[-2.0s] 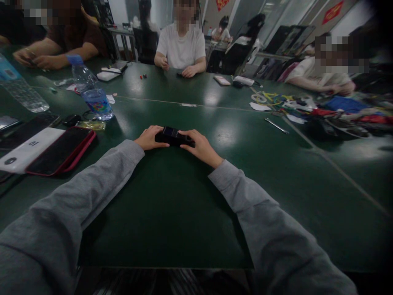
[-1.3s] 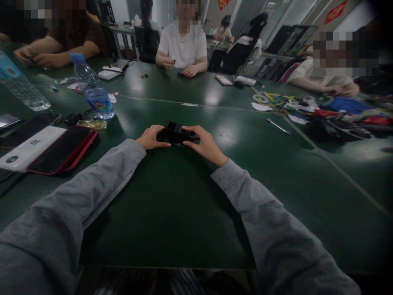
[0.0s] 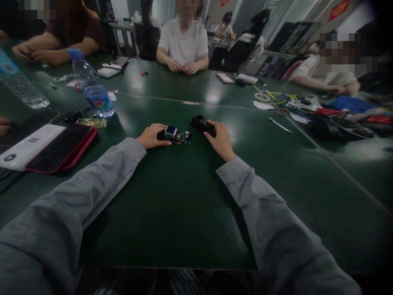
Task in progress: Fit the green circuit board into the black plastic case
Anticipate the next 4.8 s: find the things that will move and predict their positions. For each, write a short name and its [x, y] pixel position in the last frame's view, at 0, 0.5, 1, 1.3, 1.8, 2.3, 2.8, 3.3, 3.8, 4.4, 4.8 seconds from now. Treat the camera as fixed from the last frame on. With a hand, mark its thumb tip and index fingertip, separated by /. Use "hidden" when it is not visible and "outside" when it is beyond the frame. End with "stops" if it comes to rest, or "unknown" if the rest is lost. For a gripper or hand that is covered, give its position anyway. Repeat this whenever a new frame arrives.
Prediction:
black plastic case: [203, 126] [203, 126] [185, 126] [182, 133] [181, 137] [181, 137] [182, 137] [181, 136] [182, 135] [187, 122] [207, 115]
right hand: [206, 133]/[207, 122] [206, 133]/[207, 122] [188, 135]/[188, 119] [186, 141]/[183, 127] [185, 145]/[182, 132] [185, 145]/[182, 132] [185, 145]/[182, 132] [185, 145]/[182, 131] [185, 144]/[183, 129] [190, 132]/[191, 115] [206, 124]/[211, 110]

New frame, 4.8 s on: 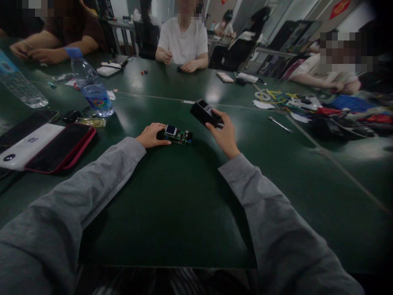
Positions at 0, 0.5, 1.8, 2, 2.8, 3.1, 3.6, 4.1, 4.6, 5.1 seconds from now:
black plastic case: [206, 114] [205, 125] [206, 125] [205, 125] [205, 119] [187, 121] [181, 135] stops
left hand: [170, 143]/[169, 131] [171, 144]/[169, 132] [170, 142]/[169, 131] [170, 142]/[169, 131] [170, 142]/[170, 131] [170, 142]/[169, 130] [169, 144]/[168, 128] [170, 143]/[168, 129] [170, 145]/[169, 128] [159, 132]/[166, 117]
right hand: [206, 124]/[210, 109] [207, 133]/[209, 120] [208, 133]/[210, 120] [208, 133]/[210, 121] [206, 128]/[208, 114] [191, 131]/[190, 114] [185, 145]/[181, 131] stops

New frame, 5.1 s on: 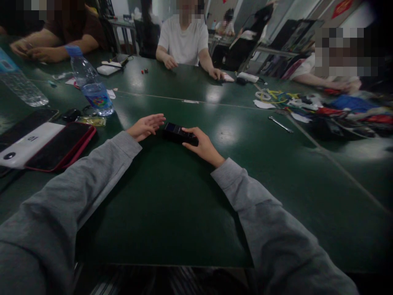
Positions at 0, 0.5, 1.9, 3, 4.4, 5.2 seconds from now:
black plastic case: [181, 135] [179, 135] [181, 134] [183, 133] [183, 131] [200, 117]
left hand: [158, 131]/[165, 116] [152, 116]/[157, 113] [166, 140]/[169, 122] [168, 139]/[167, 133] stops
right hand: [184, 144]/[182, 131] [184, 144]/[182, 130] [184, 143]/[184, 129] [185, 143]/[185, 128] [185, 142]/[186, 127] [200, 128]/[205, 114]

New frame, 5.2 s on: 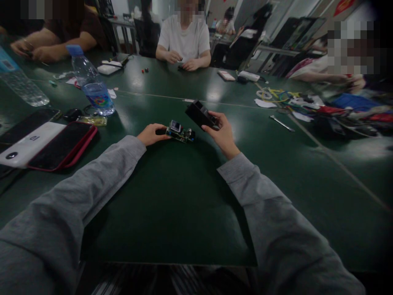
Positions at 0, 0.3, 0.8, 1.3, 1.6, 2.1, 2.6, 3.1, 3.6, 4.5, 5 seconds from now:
black plastic case: [202, 116] [202, 125] [201, 125] [195, 117] [188, 125] [185, 133] [185, 133] [184, 134] [185, 134] [185, 132] [191, 124]
right hand: [202, 128]/[207, 113] [204, 133]/[206, 122] [202, 132]/[202, 119] [196, 124]/[197, 111] [189, 134]/[189, 119] [186, 144]/[184, 130] [187, 144]/[185, 130] [187, 146]/[184, 129] [187, 144]/[185, 129] [188, 143]/[186, 127] [194, 137]/[192, 118]

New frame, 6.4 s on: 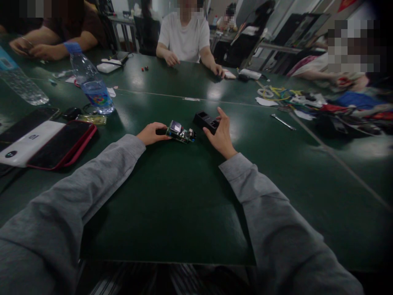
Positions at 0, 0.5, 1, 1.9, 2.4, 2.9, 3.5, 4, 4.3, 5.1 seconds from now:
black plastic case: [207, 124] [209, 119] [189, 126] [182, 134] [182, 134] [182, 134] [182, 132] [184, 129] [190, 120] [208, 123]
right hand: [203, 129]/[215, 107] [209, 128]/[210, 112] [191, 139]/[187, 116] [185, 145]/[180, 126] [185, 146]/[180, 126] [185, 148]/[180, 126] [184, 143]/[180, 126] [185, 140]/[183, 122] [190, 132]/[192, 112] [208, 129]/[215, 116]

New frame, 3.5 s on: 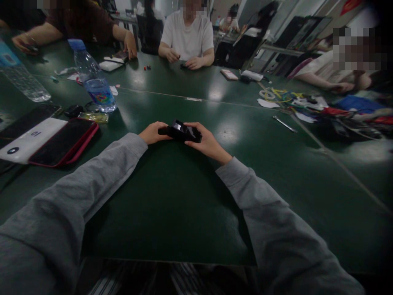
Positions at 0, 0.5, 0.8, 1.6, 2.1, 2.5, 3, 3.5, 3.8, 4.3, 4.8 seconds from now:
black plastic case: [185, 132] [187, 129] [193, 120] [211, 124] [210, 124] [208, 113] [186, 133] stops
green circuit board with small screen: [177, 129] [178, 137] [181, 133] [182, 133] [182, 134] [182, 133] [178, 130] stops
right hand: [186, 143]/[183, 125] [187, 140]/[186, 122] [193, 132]/[195, 112] [210, 129]/[217, 117] [211, 131]/[214, 119] [206, 121]/[212, 104] [188, 143]/[184, 124] [186, 147]/[185, 124] [185, 147]/[185, 124] [184, 146]/[188, 120] [186, 142]/[188, 124]

